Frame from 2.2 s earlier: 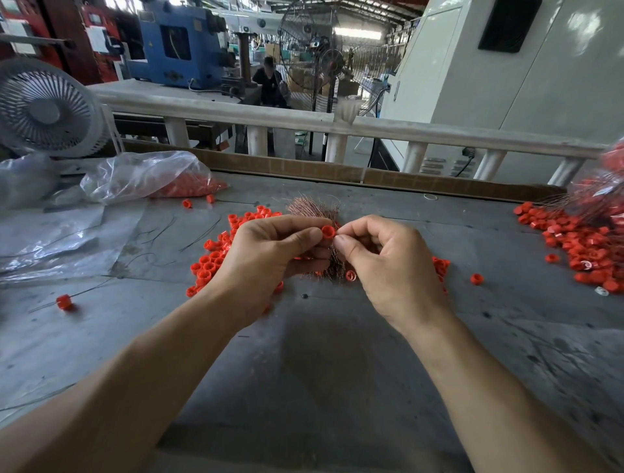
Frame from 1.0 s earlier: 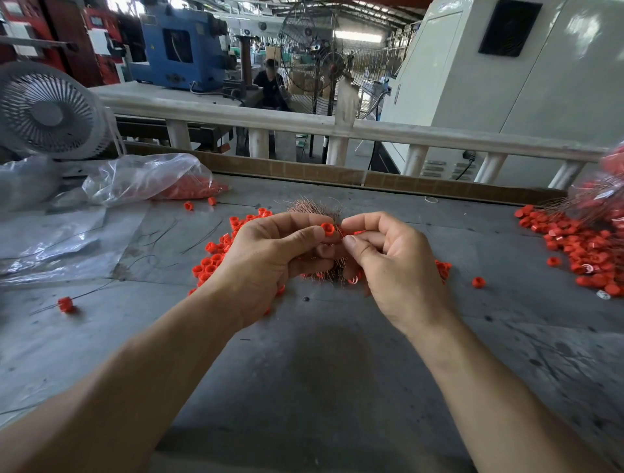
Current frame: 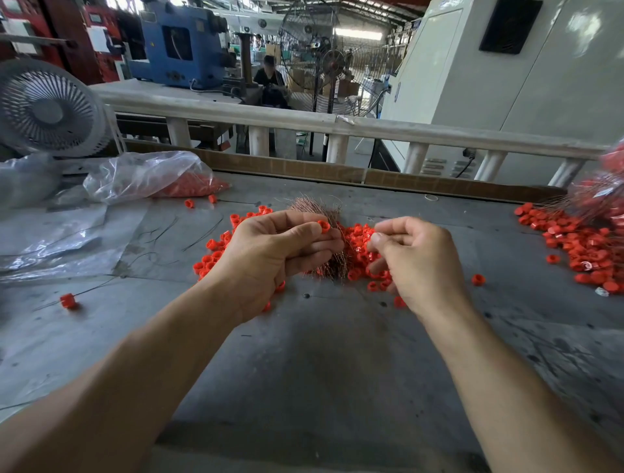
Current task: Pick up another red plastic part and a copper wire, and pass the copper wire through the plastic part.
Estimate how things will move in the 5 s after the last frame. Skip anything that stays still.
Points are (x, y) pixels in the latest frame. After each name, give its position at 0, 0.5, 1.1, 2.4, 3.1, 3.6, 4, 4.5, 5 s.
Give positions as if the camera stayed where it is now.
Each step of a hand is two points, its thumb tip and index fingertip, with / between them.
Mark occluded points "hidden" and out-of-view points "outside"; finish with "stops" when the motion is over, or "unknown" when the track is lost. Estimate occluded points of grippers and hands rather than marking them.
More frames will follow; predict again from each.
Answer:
red plastic insert: (353, 275) (351, 253) (348, 226) (337, 227) (335, 231) (332, 231) (333, 233) (330, 226) (329, 229)
left hand: (318, 229)/(324, 224) (320, 230)/(323, 227) (327, 233)/(333, 229) (330, 237)/(335, 232) (324, 233)/(330, 233) (319, 235)/(330, 237) (319, 236)/(334, 239) (320, 226)/(327, 231) (315, 230)/(324, 230)
right hand: (377, 236)/(373, 231) (345, 275)/(353, 276) (349, 231)/(350, 226) (343, 231)/(340, 229) (333, 241)/(330, 228) (335, 237)/(332, 230) (342, 235)/(338, 236) (328, 229)/(330, 222) (327, 233)/(329, 223)

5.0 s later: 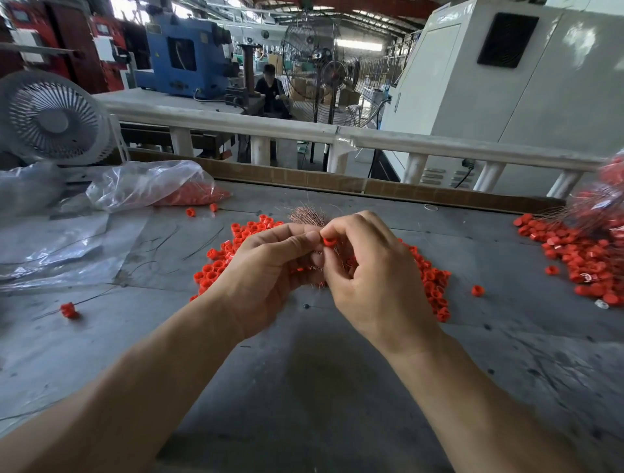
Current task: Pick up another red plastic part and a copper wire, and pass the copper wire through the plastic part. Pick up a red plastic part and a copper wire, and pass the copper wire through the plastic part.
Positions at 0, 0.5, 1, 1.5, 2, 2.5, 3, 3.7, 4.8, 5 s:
red plastic cap: (330, 241) (325, 251) (324, 250) (319, 253) (342, 247) (361, 242) (377, 238) hidden (472, 288) (472, 288)
red plastic insert: (330, 240) (325, 250) (324, 249) hidden hidden hidden (377, 238) hidden (472, 288) (472, 288)
thin copper wire: (314, 229) (308, 234) (304, 232) (292, 228) (283, 221) (280, 218) (294, 231) (300, 238) (314, 253) (318, 254)
left hand: (316, 241)/(324, 241) (312, 240)/(318, 242) (313, 237)/(318, 240) (312, 236)/(305, 236) (299, 225)/(295, 226) (294, 223)/(290, 226) (291, 234)/(301, 226) (294, 240)/(308, 236) (308, 254)/(319, 250) (309, 257)/(322, 254)
right hand: (327, 244)/(330, 235) (325, 254)/(319, 242) (321, 253)/(320, 241) (319, 257)/(313, 250) (320, 259)/(315, 255) (316, 263)/(312, 258) (376, 240)/(376, 230) (470, 283)/(465, 272) (319, 272)/(328, 247) (318, 269)/(317, 251)

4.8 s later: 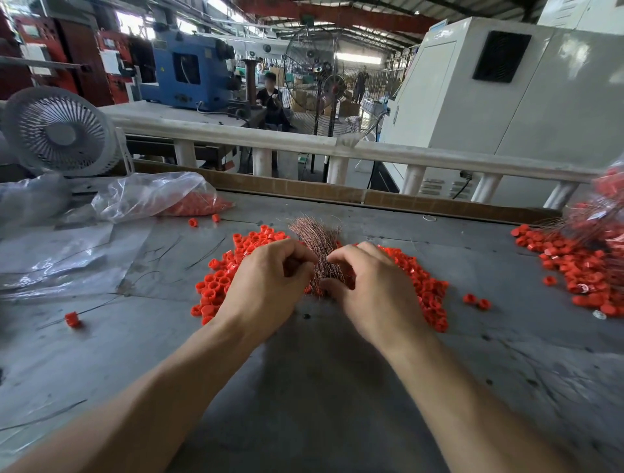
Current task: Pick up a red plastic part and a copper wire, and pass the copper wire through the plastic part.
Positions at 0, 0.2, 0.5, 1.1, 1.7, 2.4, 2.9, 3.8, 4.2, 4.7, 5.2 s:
thin copper wire: (314, 263) (318, 264) (318, 264) (317, 262) (309, 260) (311, 262) (315, 245) (339, 240) (373, 229) (372, 248) (353, 281)
left hand: (308, 265)/(319, 261) (309, 268)/(321, 265) (308, 266)/(320, 266) (307, 264)/(320, 262) (312, 273)/(320, 266) (305, 262)/(314, 262) (305, 231)/(307, 230) (334, 265)/(338, 238) (331, 285)/(338, 253) (318, 272)/(335, 259) (331, 264)/(328, 262)
right hand: (319, 283)/(328, 258) (317, 279)/(317, 261) (319, 278)/(318, 266) (330, 269)/(320, 263) (318, 263)/(313, 258) (321, 259)/(319, 257) (322, 265)/(317, 268) (347, 239)/(341, 240) (365, 231)/(359, 233) (375, 246)/(363, 242) (343, 273)/(331, 279)

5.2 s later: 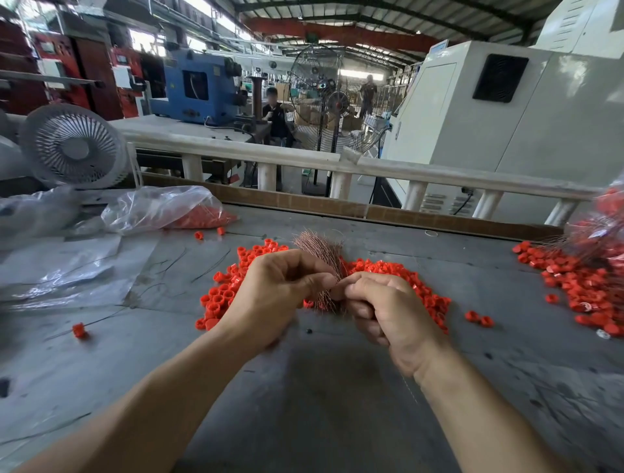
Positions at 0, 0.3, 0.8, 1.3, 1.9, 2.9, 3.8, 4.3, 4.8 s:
thin copper wire: (356, 297) (349, 287) (336, 281) (328, 269) (341, 284) (338, 287) (342, 274) stops
red plastic cap: hidden hidden hidden hidden hidden (281, 272) (326, 269) stops
left hand: (334, 280)/(332, 277) (331, 279)/(328, 279) (325, 276)/(322, 277) (290, 247)/(287, 250) (293, 277)/(282, 268) (296, 267)/(292, 264) (326, 275)/(329, 263) (324, 277)/(328, 258) (322, 278)/(329, 259)
right hand: (346, 288)/(335, 295) (340, 279)/(335, 288) (335, 280)/(331, 291) (351, 277)/(349, 290) (343, 281)/(341, 292) (339, 283)/(337, 296) (344, 271)/(338, 280) (346, 267)/(344, 279) (342, 268)/(339, 278)

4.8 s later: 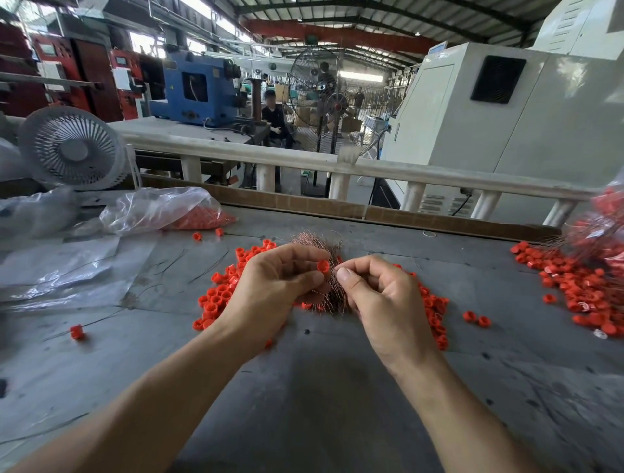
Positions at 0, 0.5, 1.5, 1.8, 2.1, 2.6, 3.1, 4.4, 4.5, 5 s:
right hand: (339, 268)/(336, 278) (334, 273)/(330, 283) (341, 271)/(340, 282) (341, 271)/(340, 277) (340, 272)/(339, 279) (340, 273)/(334, 281) (342, 289)/(324, 276) (380, 296)/(378, 303) (384, 293)/(382, 300) (355, 267)/(354, 270)

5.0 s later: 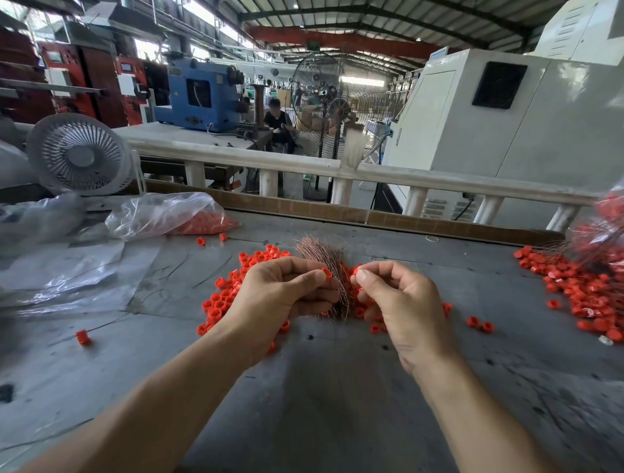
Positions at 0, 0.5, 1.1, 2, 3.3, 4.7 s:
red plastic insert: (357, 272) (353, 266) (346, 270) (338, 274) (334, 273) (339, 274)
left hand: (320, 275)/(325, 273) (326, 276)/(328, 271) (329, 276)/(332, 271) (331, 281)/(333, 275) (327, 277)/(331, 279) (327, 276)/(339, 283)
right hand: (358, 273)/(357, 275) (357, 267)/(353, 268) (350, 271)/(346, 270) (339, 279)/(339, 274) (338, 281)/(333, 276) (341, 279)/(343, 279)

